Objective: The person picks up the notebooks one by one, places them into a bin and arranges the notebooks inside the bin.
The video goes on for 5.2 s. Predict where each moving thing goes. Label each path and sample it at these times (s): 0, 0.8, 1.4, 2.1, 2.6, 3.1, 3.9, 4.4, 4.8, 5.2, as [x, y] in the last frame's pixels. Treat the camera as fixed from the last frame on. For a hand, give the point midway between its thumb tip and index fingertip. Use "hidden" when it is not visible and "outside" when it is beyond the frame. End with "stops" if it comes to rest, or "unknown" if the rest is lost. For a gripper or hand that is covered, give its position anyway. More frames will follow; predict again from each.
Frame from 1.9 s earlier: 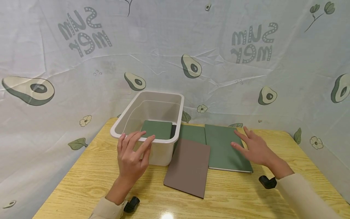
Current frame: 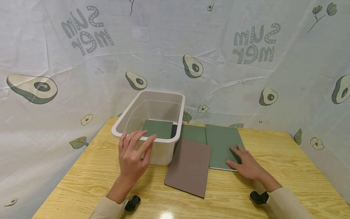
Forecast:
right hand: [224, 154] [242, 142] [242, 148] [242, 150] [242, 147] [241, 141] [248, 137] [248, 130] [249, 126] [248, 121]

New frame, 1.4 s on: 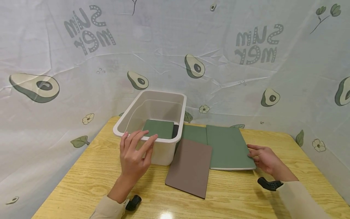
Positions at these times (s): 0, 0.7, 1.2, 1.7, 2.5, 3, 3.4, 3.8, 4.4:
right hand: [243, 149] [243, 150] [244, 148] [243, 141] [250, 138] [249, 131] [251, 127] [250, 122] [249, 116]

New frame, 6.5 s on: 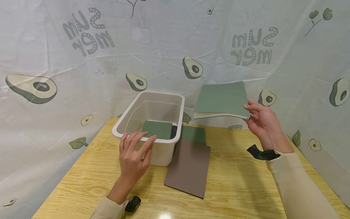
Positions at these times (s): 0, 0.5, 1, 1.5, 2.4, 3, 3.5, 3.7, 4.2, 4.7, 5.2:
right hand: [241, 101] [240, 100] [237, 98] [228, 97] [209, 98] [198, 101] [190, 102] [187, 102] [182, 104] [173, 105] [164, 108]

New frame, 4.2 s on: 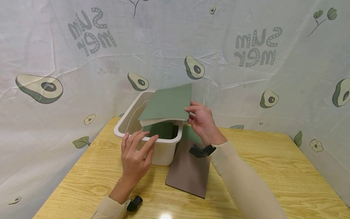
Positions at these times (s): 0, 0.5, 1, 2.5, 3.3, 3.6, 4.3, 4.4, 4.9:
right hand: [184, 104] [175, 105] [166, 108] [165, 110] [170, 104] [176, 107] [193, 119] [195, 120] [202, 128]

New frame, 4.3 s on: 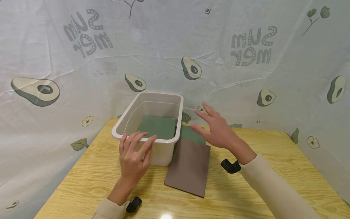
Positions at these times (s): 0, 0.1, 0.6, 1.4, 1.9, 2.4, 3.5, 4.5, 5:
brown notebook: [189, 167] [189, 167] [189, 167] [189, 167] [189, 167] [188, 167] [190, 162] [190, 159] [191, 159]
right hand: [190, 119] [193, 120] [200, 127] [194, 148] [190, 161] [190, 159] [205, 138] [200, 144] [200, 147]

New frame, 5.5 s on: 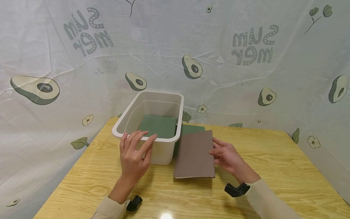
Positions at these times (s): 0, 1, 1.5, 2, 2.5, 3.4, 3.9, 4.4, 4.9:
brown notebook: [196, 155] [204, 137] [208, 124] [210, 115] [209, 108] [209, 101] [204, 101] [195, 102] [184, 104]
right hand: [207, 143] [217, 127] [221, 117] [224, 107] [223, 101] [223, 95] [217, 95] [208, 96] [197, 96]

